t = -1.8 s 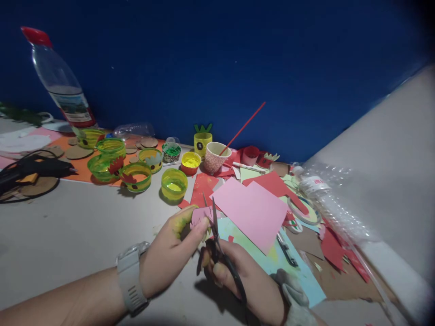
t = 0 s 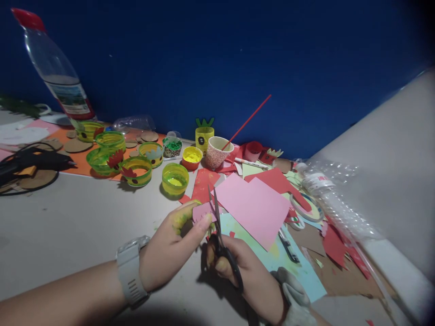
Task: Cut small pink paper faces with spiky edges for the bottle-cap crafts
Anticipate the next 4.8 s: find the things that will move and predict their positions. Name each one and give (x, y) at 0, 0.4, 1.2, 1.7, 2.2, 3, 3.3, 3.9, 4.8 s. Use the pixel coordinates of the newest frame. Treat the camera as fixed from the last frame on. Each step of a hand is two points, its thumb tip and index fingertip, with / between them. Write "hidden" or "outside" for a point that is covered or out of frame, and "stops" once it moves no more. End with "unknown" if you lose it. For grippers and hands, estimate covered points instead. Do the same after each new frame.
left hand: (211, 213)/(211, 230) (208, 213)/(207, 228) (207, 213)/(198, 233) (208, 214)/(201, 232) (208, 215)/(200, 232) (208, 214)/(201, 233) (208, 215)/(201, 233) (208, 215)/(203, 232) (208, 214)/(200, 234)

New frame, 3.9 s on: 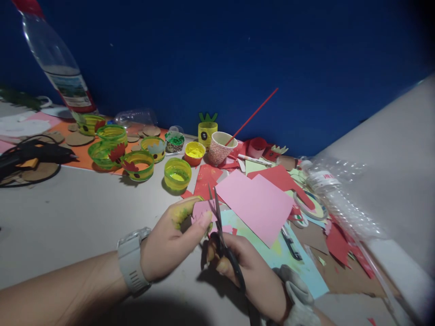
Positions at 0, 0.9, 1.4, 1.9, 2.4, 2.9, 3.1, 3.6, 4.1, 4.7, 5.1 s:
left hand: (211, 210)/(206, 227) (211, 210)/(202, 229) (213, 209)/(203, 229) (211, 210)/(199, 230) (211, 210)/(200, 230) (213, 211)/(207, 231) (212, 212)/(204, 232) (211, 212)/(201, 233) stops
right hand: (217, 263)/(215, 265) (216, 263)/(215, 264) (216, 262)/(215, 265) (214, 262)/(218, 265) (215, 262)/(219, 265) (218, 263)/(217, 264) (217, 263)/(217, 265) (215, 261)/(218, 265) (213, 261)/(219, 265) (206, 258)/(220, 267) (205, 259)/(218, 267)

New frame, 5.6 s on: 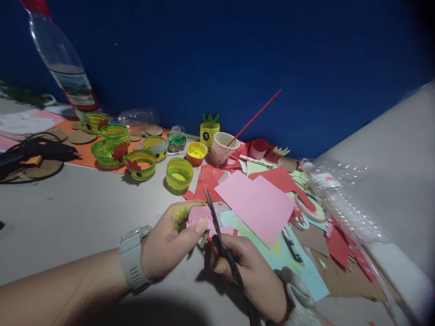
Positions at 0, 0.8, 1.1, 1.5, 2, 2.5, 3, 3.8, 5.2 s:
black-handled scissors: (220, 241) (230, 233) (257, 224) (248, 216) (254, 220) (262, 218) (265, 220) (218, 244) (226, 241)
small pink paper piece with drawn spiky outline: (200, 218) (206, 214) (215, 222) (213, 224) (217, 234) (224, 224) (224, 221) (207, 208) (211, 217)
left hand: (207, 218)/(200, 226) (212, 212)/(214, 225) (220, 218)/(222, 240) (223, 223)/(224, 238) (223, 239)/(217, 242) (221, 229)/(223, 220) (222, 224)/(225, 222) (207, 206)/(214, 204) (204, 218)/(203, 206)
right hand: (207, 261)/(219, 267) (224, 249)/(218, 258) (221, 226)/(227, 234) (236, 216)/(225, 237) (224, 229)/(230, 238) (232, 217)/(236, 231) (236, 215)/(233, 230) (204, 270)/(207, 278) (220, 276)/(221, 274)

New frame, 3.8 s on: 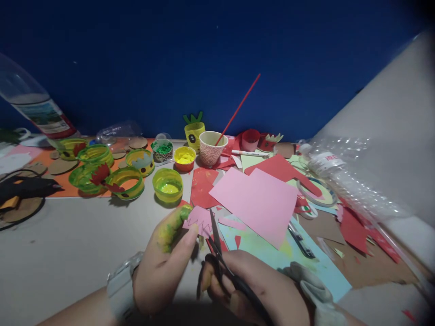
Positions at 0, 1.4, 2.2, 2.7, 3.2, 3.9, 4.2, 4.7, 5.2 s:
black-handled scissors: (220, 259) (225, 256) (224, 256) (222, 251) stops
small pink paper piece with drawn spiky outline: (200, 222) (207, 230) (208, 232) (207, 229) stops
left hand: (199, 221)/(208, 214) (199, 234)/(198, 218) (200, 234)/(201, 225) unknown
right hand: (206, 296)/(212, 301) (220, 307)/(226, 295) (224, 292)/(231, 298) (233, 290)/(220, 291) (230, 297)/(226, 293) (228, 295)/(218, 300) (230, 293)/(217, 296) (230, 287)/(213, 294) (226, 288)/(215, 297)

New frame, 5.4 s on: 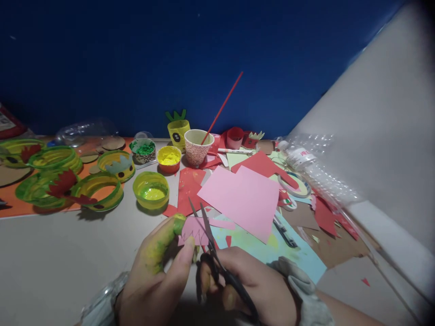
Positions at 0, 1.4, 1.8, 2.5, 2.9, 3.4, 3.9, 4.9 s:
left hand: (184, 241)/(179, 224) (184, 237)/(187, 219) (186, 239)/(184, 219) (186, 235)/(184, 222) (182, 235)/(180, 219) (185, 236)/(183, 223) (190, 233)/(196, 231) (191, 232)/(201, 225)
right hand: (224, 306)/(208, 307) (216, 306)/(207, 309) (217, 307)/(207, 310) (219, 302)/(208, 310) (218, 307)/(207, 307) (217, 302)/(209, 308) (221, 298)/(212, 294) (220, 296)/(213, 294)

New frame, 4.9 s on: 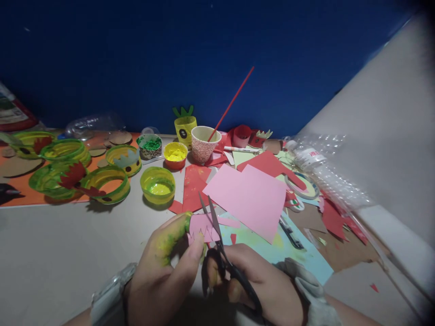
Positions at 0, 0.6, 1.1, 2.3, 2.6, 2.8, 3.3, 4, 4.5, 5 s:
black-handled scissors: (222, 248) (222, 248) (221, 249) (219, 252) (216, 254) (216, 255) (217, 255) (218, 253) stops
small pink paper piece with drawn spiky outline: (203, 228) (203, 230) (202, 232) (199, 223) (196, 221) (198, 224) (201, 227) stops
left hand: (197, 228)/(207, 221) (202, 231)/(216, 232) (204, 230)/(221, 237) (200, 222)/(203, 248) (197, 219)/(202, 241) (198, 226)/(199, 250) (202, 228)/(200, 252) (203, 230)/(204, 252) stops
right hand: (228, 292)/(218, 290) (230, 296)/(220, 290) (227, 295)/(220, 292) (228, 298)/(211, 294) (213, 293)/(214, 293) (208, 290)/(215, 292) (221, 294)/(214, 290) (220, 291)/(212, 295) (214, 295)/(217, 290) (212, 293)/(219, 287)

